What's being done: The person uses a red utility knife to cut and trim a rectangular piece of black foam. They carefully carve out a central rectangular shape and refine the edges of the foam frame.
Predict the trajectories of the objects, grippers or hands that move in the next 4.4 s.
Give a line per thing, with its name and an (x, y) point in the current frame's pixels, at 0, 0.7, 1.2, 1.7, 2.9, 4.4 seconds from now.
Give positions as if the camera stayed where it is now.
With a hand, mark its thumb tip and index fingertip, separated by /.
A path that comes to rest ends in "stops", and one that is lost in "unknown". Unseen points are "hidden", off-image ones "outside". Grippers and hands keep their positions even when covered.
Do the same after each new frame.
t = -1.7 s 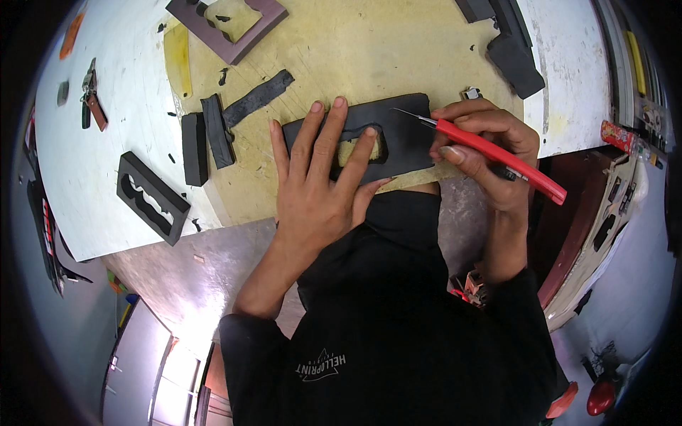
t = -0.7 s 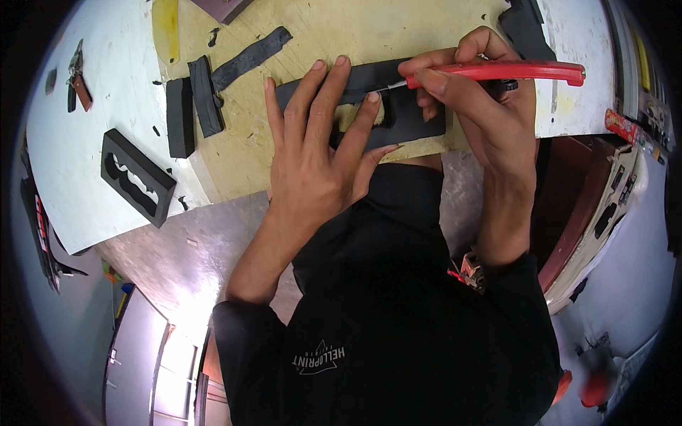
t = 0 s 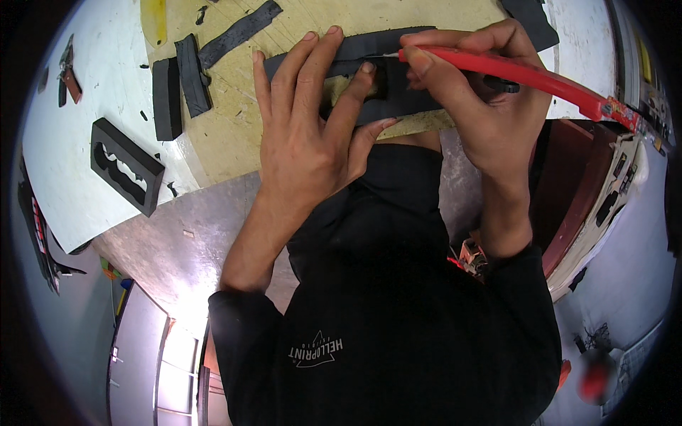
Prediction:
red utility knife: (503, 69) (498, 121) (520, 135) (517, 71) (499, 105) (482, 134)
right hand: (422, 56)/(459, 44) (412, 75)/(462, 86) (473, 96)/(502, 96) (441, 58)/(471, 47) (411, 68)/(448, 65) (417, 88)/(421, 68)

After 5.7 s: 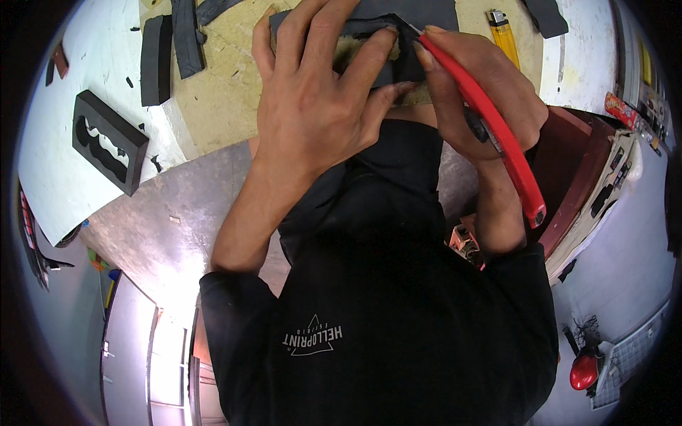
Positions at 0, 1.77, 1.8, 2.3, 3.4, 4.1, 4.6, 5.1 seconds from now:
red utility knife: (490, 115) (524, 93) (525, 86) (514, 34) (506, 30) (499, 27) (500, 16) (452, 12)
left hand: (377, 86)/(391, 36) (391, 86)/(381, 30) (391, 87)/(381, 31) (391, 91)/(377, 42) (387, 92)/(371, 45) (371, 90)/(318, 32) (376, 88)/(325, 48) (370, 89)/(327, 51)
right hand: (427, 53)/(436, 32) (454, 61)/(474, 32) (457, 61)/(475, 30) (436, 27)/(446, 11) (417, 23)/(430, 14) (418, 17)/(436, 10) (428, 14)/outside (381, 25)/outside

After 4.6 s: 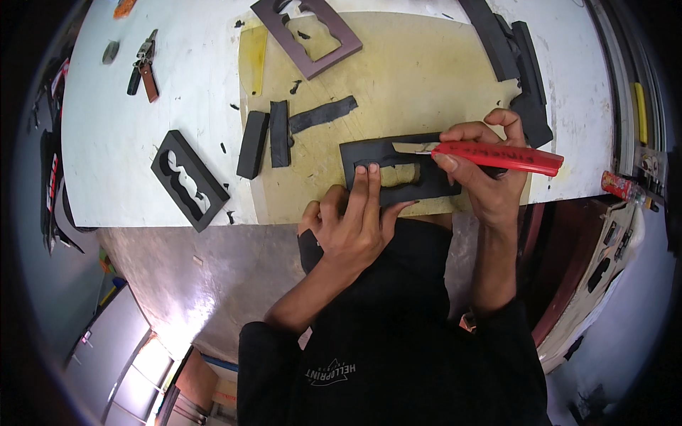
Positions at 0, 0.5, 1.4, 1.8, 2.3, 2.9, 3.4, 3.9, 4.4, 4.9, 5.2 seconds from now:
red utility knife: (485, 154) (452, 159) (449, 167) (446, 161) (445, 154) (450, 159) (446, 161) (449, 159) (454, 171) (446, 154) (443, 151)
right hand: (437, 159)/(479, 119) (408, 168)/(433, 142) (401, 172)/(431, 148) (403, 165)/(429, 145) (399, 157)/(421, 141) (407, 160)/(427, 142) (398, 164)/(425, 149) (403, 161)/(432, 151) (408, 167)/(432, 149) (406, 161)/(427, 145) (406, 161)/(423, 144)

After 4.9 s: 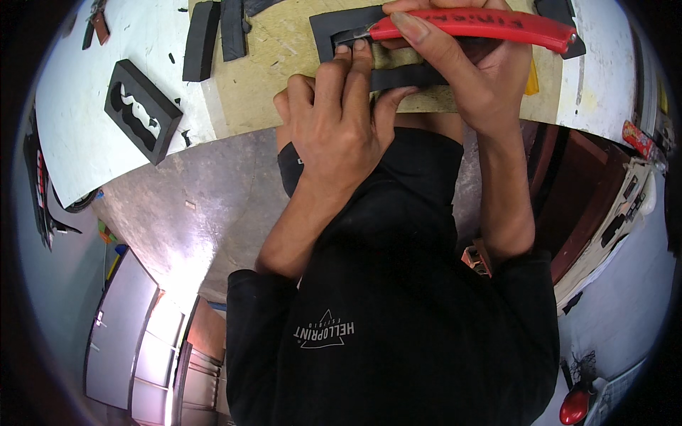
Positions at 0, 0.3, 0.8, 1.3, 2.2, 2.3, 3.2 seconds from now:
red utility knife: (464, 23) (459, 19) (477, 21) (462, 22) (473, 37) (478, 40) (488, 42)
right hand: (407, 28)/(435, 11) (406, 29)/(429, 10) (418, 26)/(445, 15) (401, 25)/(433, 13) (407, 33)/(450, 24) (416, 33)/(457, 26) (426, 33)/(467, 32)

